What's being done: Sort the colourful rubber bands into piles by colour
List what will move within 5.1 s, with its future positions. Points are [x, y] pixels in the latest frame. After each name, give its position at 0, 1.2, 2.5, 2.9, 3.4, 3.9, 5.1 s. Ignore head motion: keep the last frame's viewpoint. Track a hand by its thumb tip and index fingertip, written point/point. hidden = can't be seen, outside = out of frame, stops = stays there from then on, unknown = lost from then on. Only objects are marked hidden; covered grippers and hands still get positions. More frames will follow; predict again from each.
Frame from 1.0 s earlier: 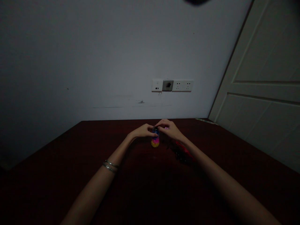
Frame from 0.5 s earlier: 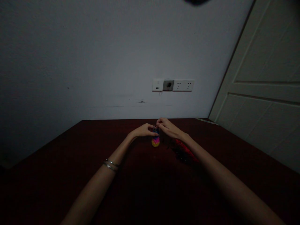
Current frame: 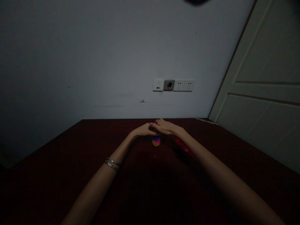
bunch of black rubber bands: hidden hidden hidden hidden [182, 153] [179, 152] [158, 125]
left hand: [158, 136]/[159, 133] [149, 122]/[150, 124] [168, 128]/[167, 130] [183, 156]/[180, 151] [181, 157]/[181, 153] [178, 155]/[178, 154] [157, 126]/[157, 126]
right hand: [151, 125]/[156, 132] [173, 137]/[169, 140] [189, 137]/[184, 139] [200, 141]/[196, 142] stops

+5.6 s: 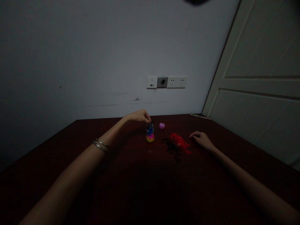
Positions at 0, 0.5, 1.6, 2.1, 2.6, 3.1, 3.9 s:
left hand: [149, 123]/[151, 123] [149, 121]/[151, 122] [142, 122]/[142, 126] [140, 126]/[140, 131] stops
right hand: [194, 137]/[190, 138] [194, 137]/[190, 138] [186, 134]/[182, 135] [168, 135]/[162, 138] [168, 144]/[165, 142] [170, 146]/[168, 144] [166, 140]/[165, 140]

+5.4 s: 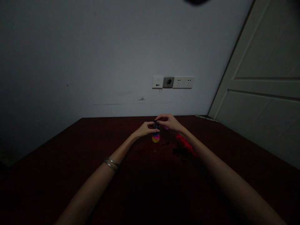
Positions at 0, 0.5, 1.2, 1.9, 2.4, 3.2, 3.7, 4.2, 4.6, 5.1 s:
left hand: [158, 131]/[159, 126] [158, 131]/[160, 126] [158, 130]/[159, 127] [156, 130]/[157, 122] [149, 143]/[148, 144] [159, 150]/[160, 149] [163, 148]/[164, 146] [162, 146]/[163, 147] [173, 153]/[171, 148] [172, 152]/[173, 152]
right hand: [158, 122]/[155, 121] [158, 123]/[158, 126] [151, 120]/[156, 127] [165, 114]/[162, 121] [184, 143]/[178, 143] [177, 144]/[170, 143] [173, 141]/[166, 143] [183, 146]/[175, 147] [187, 153]/[177, 150] [182, 151]/[177, 152]

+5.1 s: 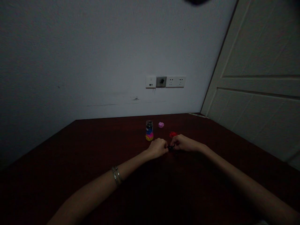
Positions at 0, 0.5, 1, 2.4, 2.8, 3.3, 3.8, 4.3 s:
bunch of black rubber bands: [169, 149] [166, 139] [149, 120] hidden hidden hidden hidden hidden
bunch of black rubber bands: hidden [170, 148] [170, 147] [169, 148] [169, 147] [169, 146] [161, 126] [150, 122]
left hand: [167, 150]/[167, 150] [163, 138]/[165, 139] [147, 120]/[147, 121] [151, 117]/[150, 118] [148, 118]/[148, 120] [151, 130]/[152, 126] [151, 130]/[152, 129] [151, 130]/[152, 129]
right hand: [176, 148]/[171, 149] [175, 149]/[171, 149] [175, 148]/[171, 149] [175, 152]/[169, 148] [175, 149]/[171, 148] [175, 148]/[173, 149] [164, 129]/[162, 129] [152, 122]/[150, 123]

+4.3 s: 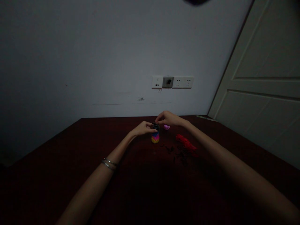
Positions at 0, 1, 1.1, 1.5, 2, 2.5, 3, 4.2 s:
bunch of black rubber bands: hidden hidden hidden hidden hidden hidden [173, 156] [155, 120]
bunch of black rubber bands: hidden hidden hidden hidden hidden hidden [182, 156] [175, 153]
left hand: [157, 132]/[157, 131] [157, 132]/[157, 131] [157, 132]/[156, 132] [157, 131]/[159, 129] [158, 125]/[155, 126] [169, 154]/[168, 150] [175, 165]/[172, 154] [154, 120]/[155, 121]
right hand: [158, 124]/[156, 125] [149, 120]/[156, 130] [149, 119]/[154, 127] [153, 114]/[157, 125] unknown

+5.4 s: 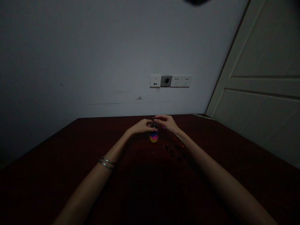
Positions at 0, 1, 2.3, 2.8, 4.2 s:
bunch of black rubber bands: hidden hidden [177, 156] [174, 152] [168, 148]
left hand: [156, 130]/[154, 130] [157, 123]/[154, 125] unknown
right hand: [155, 120]/[154, 119] [171, 132]/[168, 132] [192, 155]/[184, 155] [182, 152]/[174, 152] [171, 150]/[168, 148]

